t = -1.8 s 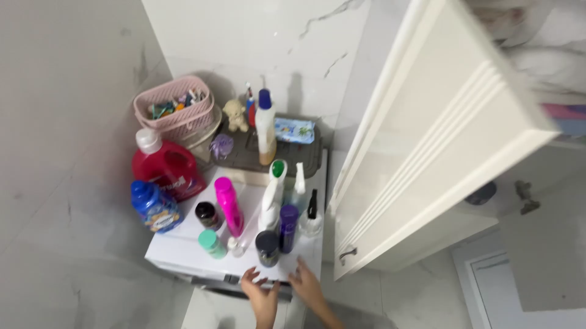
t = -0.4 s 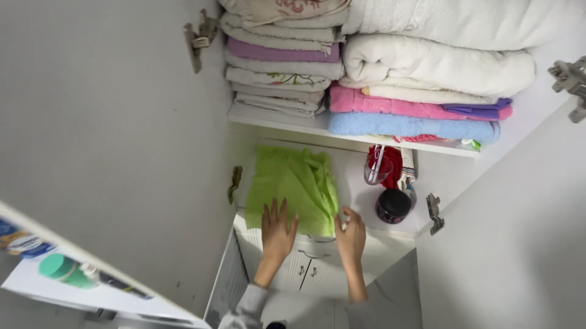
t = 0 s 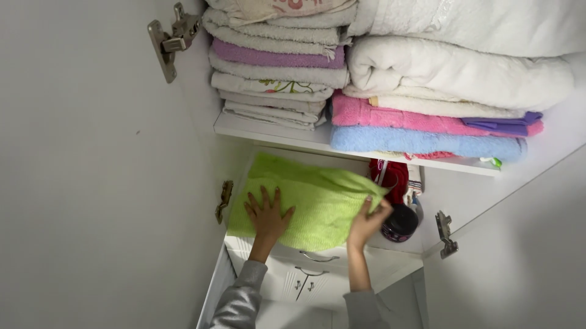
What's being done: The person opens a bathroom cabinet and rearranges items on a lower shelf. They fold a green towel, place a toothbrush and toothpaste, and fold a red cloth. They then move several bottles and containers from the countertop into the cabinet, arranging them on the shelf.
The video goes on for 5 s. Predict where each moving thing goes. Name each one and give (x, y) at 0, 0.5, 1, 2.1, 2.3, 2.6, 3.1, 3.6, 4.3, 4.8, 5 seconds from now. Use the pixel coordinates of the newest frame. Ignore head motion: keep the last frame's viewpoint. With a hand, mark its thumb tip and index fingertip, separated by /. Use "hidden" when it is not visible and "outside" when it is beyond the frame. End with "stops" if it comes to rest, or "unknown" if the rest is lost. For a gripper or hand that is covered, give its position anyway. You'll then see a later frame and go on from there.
green towel: (307, 201) (308, 206) (302, 193) (294, 197) (291, 199) (283, 193) (287, 188) (286, 190) (302, 193) (306, 195) (312, 195)
clear glass with toothbrushes: (379, 177) (379, 177) (379, 177) (379, 177) (379, 177) (379, 177) (379, 177) (379, 177) (379, 177) (379, 177) (394, 175)
black round jar: (400, 223) (400, 223) (400, 223) (400, 223) (400, 223) (400, 223) (400, 223) (400, 223) (400, 223) (400, 223) (411, 211)
left hand: (293, 210)/(277, 191) (293, 192)/(287, 179) (296, 176)/(284, 161) (357, 178)/(351, 177) (360, 183)/(341, 173) (328, 168)/(320, 165) (326, 173)/(318, 165) (310, 174)/(312, 172) (340, 164)/(343, 153) (350, 182)/(339, 160) (398, 190)/(376, 153)
right hand: (368, 198)/(379, 198) (316, 199)/(320, 194) (299, 192)/(309, 175) (347, 210)/(362, 195) (329, 206)/(325, 196) (326, 209)/(328, 195) (325, 217)/(330, 198) (326, 224)/(338, 209) (348, 222)/(372, 207) (378, 205)/(392, 194) (389, 211)/(424, 201)

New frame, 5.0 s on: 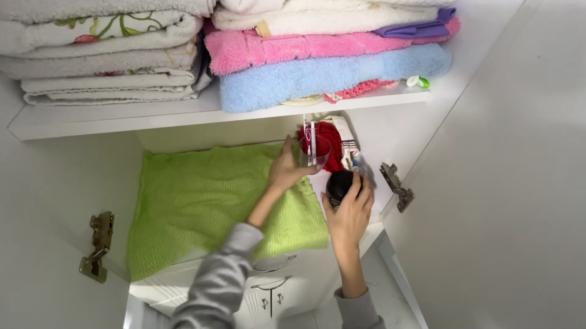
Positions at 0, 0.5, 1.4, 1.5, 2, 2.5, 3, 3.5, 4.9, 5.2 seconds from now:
clear glass with toothbrushes: (313, 154) (309, 150) (199, 177) (200, 177) (211, 172) stops
black round jar: (344, 189) (340, 189) (237, 198) (237, 200) (255, 194) stops
red knitted cloth: (325, 144) (325, 144) (325, 144) (325, 144) (325, 144) (301, 167) (301, 155) (316, 143) (118, 229) (135, 213)
white bath mitt with striped cuff: (344, 138) (344, 138) (344, 138) (344, 138) (344, 138) (317, 158) (314, 149) (334, 139) (136, 218) (156, 205)
Colgate toothpaste tube: (356, 163) (356, 163) (356, 163) (356, 163) (349, 156) (344, 152) (340, 147) (349, 155) (177, 232) (188, 227)
left hand: (325, 170)/(291, 136) (325, 164)/(302, 151) (217, 192)/(187, 178) (219, 192)/(188, 178) (296, 216)/(280, 192) (320, 164)/(291, 163) (322, 163)/(305, 158) (331, 164)/(322, 149) (165, 239)/(132, 227) (181, 222)/(139, 223)
right hand: (323, 197)/(355, 173) (322, 198)/(359, 172) (224, 217)/(248, 178) (225, 219)/(249, 180) (309, 170)/(346, 156) (336, 165)/(335, 164) (328, 164)/(350, 161) (345, 150)/(344, 156) (178, 241)/(187, 223) (193, 240)/(197, 220)

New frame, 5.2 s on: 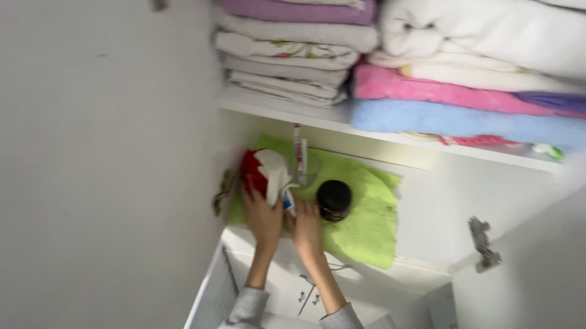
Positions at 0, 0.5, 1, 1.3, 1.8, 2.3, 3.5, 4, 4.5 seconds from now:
green towel: (320, 201) (321, 204) (330, 194) (331, 192) (328, 193) (330, 193) (326, 197) (332, 192) (323, 192)
red knitted cloth: (255, 175) (269, 182) (269, 182) (269, 182) (269, 182) (269, 182) (259, 178) (274, 162) (257, 181)
white bath mitt with striped cuff: (275, 174) (301, 180) (301, 180) (301, 180) (301, 180) (301, 180) (282, 169) (293, 147) (283, 180)
Colgate toothpaste tube: (288, 200) (298, 199) (307, 198) stops
left hand: (281, 195)/(253, 184) (334, 206)/(320, 182) (398, 250)/(405, 241) (410, 239)/(413, 232) (396, 244)/(408, 226) (401, 242)/(410, 226) (252, 219)/(253, 212) (249, 213)/(249, 211) (276, 224)/(267, 209)
right hand: (285, 213)/(293, 198) (404, 192)/(415, 187) (424, 157)/(431, 159) (421, 155)/(420, 146) (384, 167)/(400, 157) (395, 170)/(403, 158) (257, 213)/(267, 170) (289, 174)/(286, 152) (346, 203)/(346, 195)

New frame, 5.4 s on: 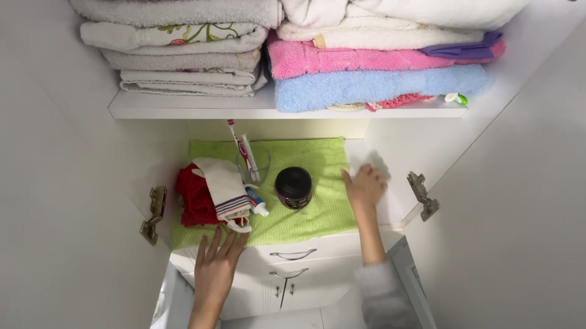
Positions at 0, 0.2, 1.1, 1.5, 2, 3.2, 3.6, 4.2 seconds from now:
red knitted cloth: (195, 196) (195, 196) (195, 196) (199, 185) (319, 155) (334, 158) (326, 167) (328, 175)
white bath mitt with striped cuff: (225, 188) (225, 188) (220, 188) (218, 170) (347, 159) (351, 149) (349, 153) (355, 173)
Colgate toothpaste tube: (255, 202) (255, 202) (255, 202) (255, 202) (255, 202) (255, 202) (255, 202) (243, 193)
left hand: (241, 254)/(242, 234) (242, 263)/(244, 240) (202, 232)/(197, 230) (200, 229)/(192, 224) (224, 187)/(211, 171) (224, 157)/(217, 151) (215, 164)/(207, 162) (258, 204)/(227, 183)
right hand: (342, 171)/(366, 173) (338, 158)/(347, 163) (211, 222)/(219, 184) (224, 194)/(215, 168) (327, 170)/(344, 152) (347, 168)/(357, 147) (339, 182)/(337, 155) (243, 180)/(269, 143)

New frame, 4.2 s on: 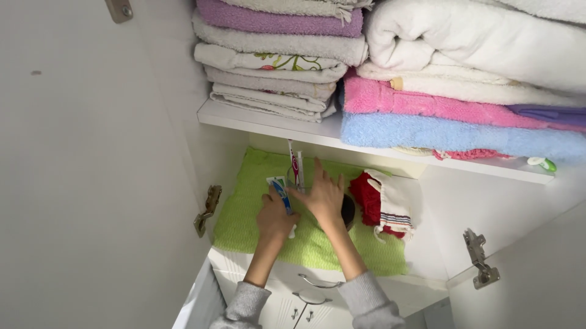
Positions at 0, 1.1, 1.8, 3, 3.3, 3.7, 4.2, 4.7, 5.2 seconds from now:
black round jar: (344, 211) (330, 208) (337, 217) (337, 217) (337, 217) (338, 218) (335, 224) stops
white bath mitt with striped cuff: (397, 203) (397, 203) (397, 203) (397, 203) (397, 203) (397, 203) (397, 208) (404, 242) (365, 290)
Colgate toothpaste tube: (282, 201) (278, 209) (370, 237) (432, 228) (427, 226) (432, 243) stops
left hand: (294, 215)/(270, 189) (274, 209)/(271, 204) (318, 250)/(346, 231) outside/(310, 318) (338, 279)/(333, 263) (323, 251)/(311, 220) (328, 249)/(321, 223) (372, 246)/(389, 255) (331, 243)/(329, 244)
right hand: (286, 189)/(317, 159) (312, 202)/(320, 184) (374, 262)/(391, 245) (427, 244)/(447, 230) (421, 243)/(441, 225) (326, 227)/(362, 202) (408, 219)/(409, 213) (444, 256)/(427, 239) (415, 328)/(399, 311)

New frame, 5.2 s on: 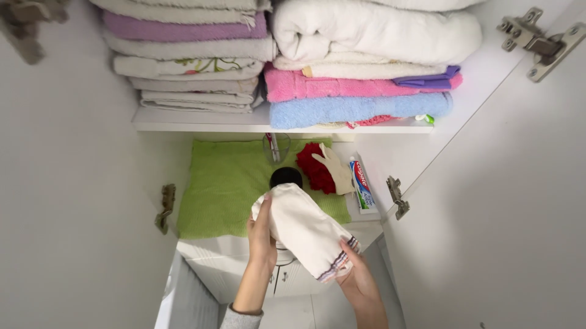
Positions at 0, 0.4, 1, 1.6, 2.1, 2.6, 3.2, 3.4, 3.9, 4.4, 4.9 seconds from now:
white bath mitt with striped cuff: (305, 228) (322, 261) (314, 274) (287, 288) (247, 249) (229, 201) (230, 210) stops
cream exfoliating glove: (335, 170) (335, 170) (335, 170) (335, 170) (335, 170) (335, 170) (333, 146) (335, 152) (283, 309) hidden (176, 308)
left hand: (272, 199)/(273, 201) (320, 274)/(334, 254) outside/(333, 274) (249, 290)/(253, 281) (226, 231)/(215, 222) (223, 207)/(220, 188) (270, 238)/(272, 227) (282, 235)/(294, 222) (281, 228)/(302, 219) (263, 239)/(292, 233) (235, 241)/(263, 229)
right hand: (342, 246)/(332, 238) (354, 255)/(331, 248) (361, 267)/(322, 262) (325, 295)/(308, 274) (263, 264)/(277, 243) (265, 213)/(269, 197) (335, 184)/(338, 171) (341, 180)/(338, 171) (303, 288)/(289, 267) (265, 254)/(258, 216) (250, 241)/(264, 228)

